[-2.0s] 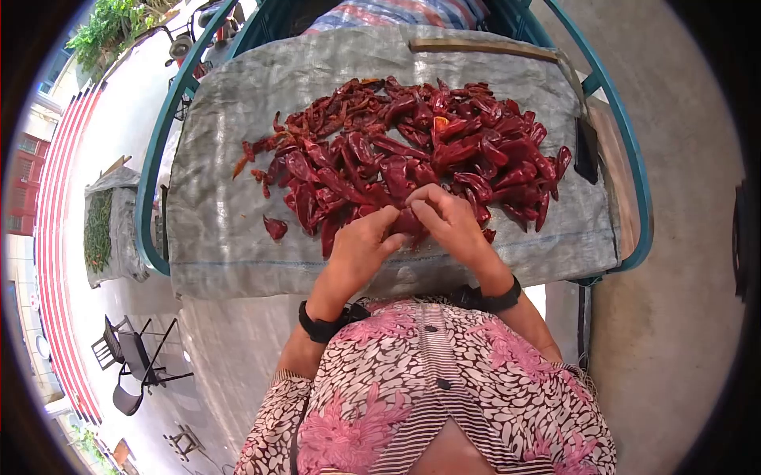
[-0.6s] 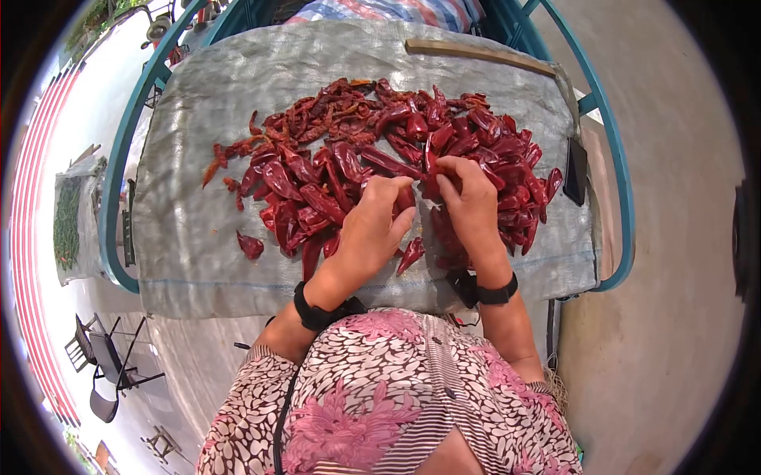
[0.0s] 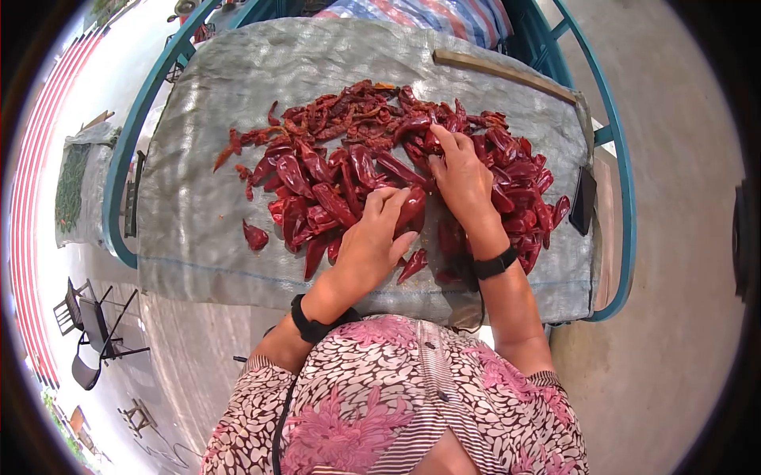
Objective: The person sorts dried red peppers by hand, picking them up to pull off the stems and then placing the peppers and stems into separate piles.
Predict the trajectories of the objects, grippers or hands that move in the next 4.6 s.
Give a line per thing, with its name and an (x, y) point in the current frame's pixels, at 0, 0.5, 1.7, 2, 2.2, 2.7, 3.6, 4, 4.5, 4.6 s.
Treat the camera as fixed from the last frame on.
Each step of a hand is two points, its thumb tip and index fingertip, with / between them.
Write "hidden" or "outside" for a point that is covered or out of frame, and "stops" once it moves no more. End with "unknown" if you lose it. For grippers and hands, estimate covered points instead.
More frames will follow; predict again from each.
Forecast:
broad dried red pepper: (411, 208) (407, 212) (400, 260) hidden hidden hidden hidden hidden hidden hidden
glossy dried red pepper: hidden hidden hidden hidden hidden hidden (421, 256) (425, 239) hidden hidden
left hand: (408, 234)/(406, 192) (400, 228)/(405, 190) (409, 274)/(392, 248) (383, 265)/(380, 245) (383, 260)/(380, 243) (393, 268)/(383, 220) (401, 257)/(405, 224) (420, 260)/(415, 226) (419, 266)/(422, 243) (415, 266)/(420, 238)
right hand: (435, 156)/(438, 133) (434, 191)/(439, 171) (424, 177)/(420, 192) (423, 132)/(408, 105) (421, 138)/(405, 116) (430, 227)/(430, 213) (445, 259)/(437, 235) (481, 194)/(476, 180) (429, 267)/(425, 251) (422, 262)/(421, 240)

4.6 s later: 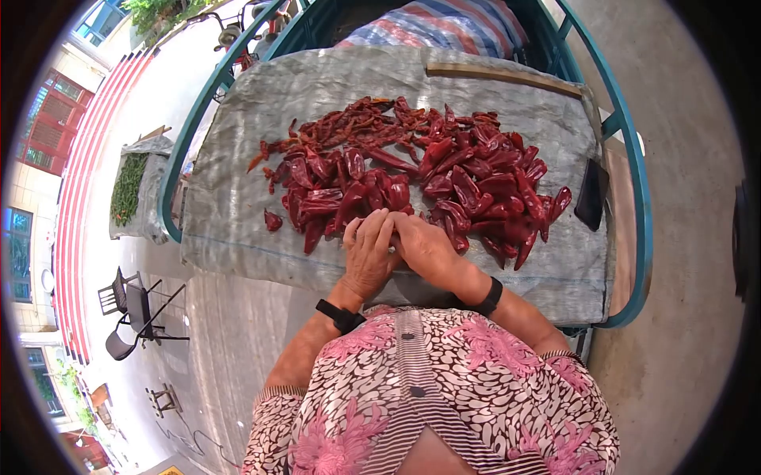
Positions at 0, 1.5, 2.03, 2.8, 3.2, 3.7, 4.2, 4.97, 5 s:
small dried red pepper: hidden (406, 239) (415, 225) hidden hidden hidden hidden hidden hidden
left hand: (398, 249)/(389, 216) (401, 242)/(407, 220) (416, 240)/(411, 203) (424, 244)/(431, 206) (414, 251)/(408, 200) (410, 233)/(397, 192) (413, 235)/(392, 199) (396, 233)/(384, 205) (396, 232)/(384, 204)
right hand: (394, 240)/(389, 218) (417, 238)/(418, 221) (455, 212)/(454, 196) (421, 238)/(422, 226) (414, 225)/(414, 217) (460, 155)/(457, 142) (461, 168)/(455, 159) (407, 196)/(404, 181) (409, 192)/(407, 176)

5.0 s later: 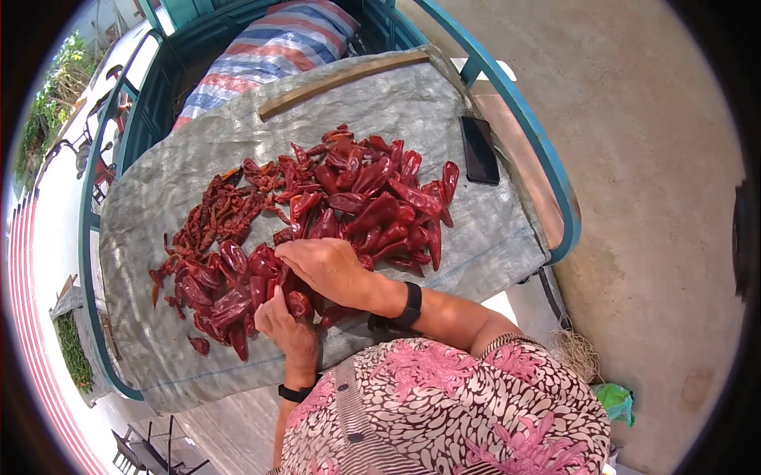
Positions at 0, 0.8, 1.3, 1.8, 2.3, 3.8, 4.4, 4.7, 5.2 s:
left hand: (305, 304)/(279, 286) (319, 302)/(280, 287) (306, 300)/(284, 282) (305, 302)/(288, 276) (313, 300)/(292, 280) (318, 273)/(310, 244) (308, 275)/(301, 238) (288, 270)/(265, 229) (347, 275)/(349, 240)
right hand: (293, 266)/(283, 252) (293, 260)/(288, 250) (311, 309)/(294, 283) (364, 276)/(355, 270) (384, 219)/(389, 203) (359, 216)/(349, 199) (378, 245)/(371, 234) (406, 223)/(403, 208) (368, 259)/(361, 243)

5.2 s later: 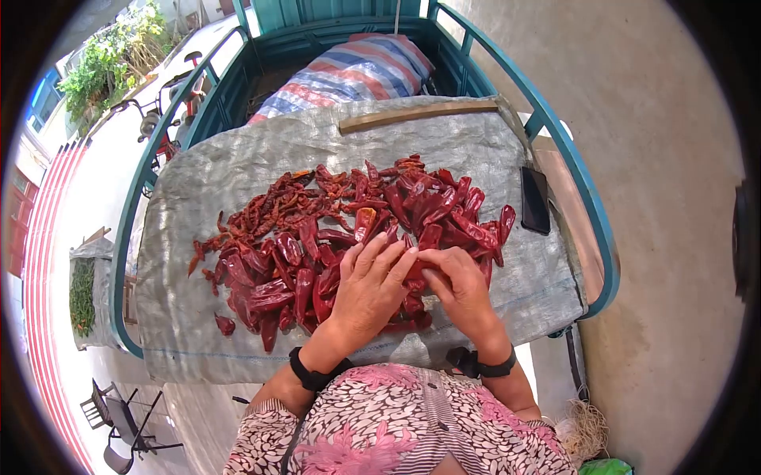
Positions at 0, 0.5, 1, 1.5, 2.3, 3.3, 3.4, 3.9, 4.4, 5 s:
bright red dried pepper: (416, 273) (409, 295) hidden hidden hidden hidden hidden hidden hidden hidden
dried red pepper: hidden hidden hidden hidden hidden (404, 312) (392, 306) (375, 296) hidden hidden
long dried red pepper: hidden hidden hidden hidden hidden hidden hidden hidden (422, 265) (394, 292)
left hand: (402, 287)/(414, 250) (402, 308)/(407, 260) (350, 266)/(357, 233) (398, 297)/(418, 265) (390, 279)/(392, 250) (392, 323)/(397, 298) (384, 320)/(387, 290) (374, 318)/(368, 284) (394, 329)/(394, 295) (403, 312)/(384, 263)
right hand: (427, 273)/(424, 255) (422, 282)/(420, 271) (485, 249)/(489, 230) (421, 294)/(418, 285) (469, 248)/(472, 240) (413, 300)/(409, 291) (427, 294)/(420, 283) (440, 268)/(443, 254) (445, 268)/(442, 256) (442, 248)/(438, 233)

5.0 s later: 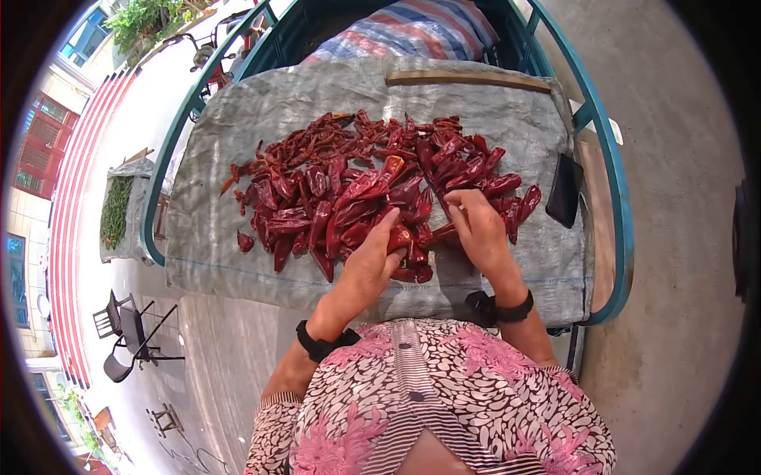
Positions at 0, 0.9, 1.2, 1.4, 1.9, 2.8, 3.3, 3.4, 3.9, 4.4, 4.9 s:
dried red pepper: (442, 234) (415, 241) (387, 220) hidden hidden hidden hidden hidden hidden hidden hidden
long dark red pepper: hidden hidden hidden hidden hidden hidden (490, 201) (464, 205) (381, 242) (378, 239) hidden
slender dried red pepper: hidden hidden hidden hidden hidden hidden hidden hidden hidden (457, 227) (425, 247)
left hand: (403, 259)/(394, 209) (406, 258)/(410, 226) (379, 248)/(376, 207) (390, 259)/(388, 218) (397, 275)/(377, 225) (380, 254)/(368, 227) (384, 260)/(368, 228) (386, 262)/(368, 229) (372, 252)/(370, 230) (376, 249)/(360, 226) (404, 262)/(411, 240)
right hand: (454, 208)/(453, 192) (422, 227)/(417, 216) (471, 174)/(477, 149) (465, 175)/(471, 149) (425, 219)/(426, 200) (492, 210)/(496, 195) (513, 211)/(516, 203) (487, 223)/(490, 213) (426, 248)/(426, 238) (477, 233)/(484, 223) (447, 244)/(446, 234)

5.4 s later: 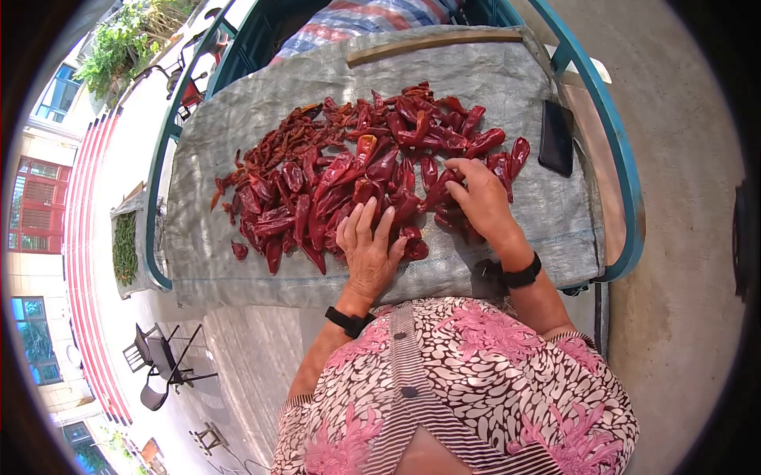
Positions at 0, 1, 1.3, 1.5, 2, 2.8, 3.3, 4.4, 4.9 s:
tapered dark red pepper: hidden (455, 202) (433, 224) (407, 249) hidden hidden hidden hidden hidden
wrinkled dried red pepper: hidden hidden hidden hidden hidden hidden hidden (475, 176) (455, 204)
left hand: (403, 236)/(390, 208) (403, 234)/(381, 202) (407, 243)/(385, 213) (410, 251)/(406, 223) (416, 209)/(399, 168) (452, 237)/(448, 232) (433, 229)/(435, 195) (434, 228)/(444, 214) (446, 222)/(448, 184)
right hand: (450, 184)/(449, 162) (478, 211)/(476, 194) (448, 233)/(450, 219) (413, 255)/(411, 244) (474, 238)/(477, 224) (465, 227)/(460, 222) (456, 233)/(458, 225) (483, 186)/(482, 167) (475, 207)/(477, 183)

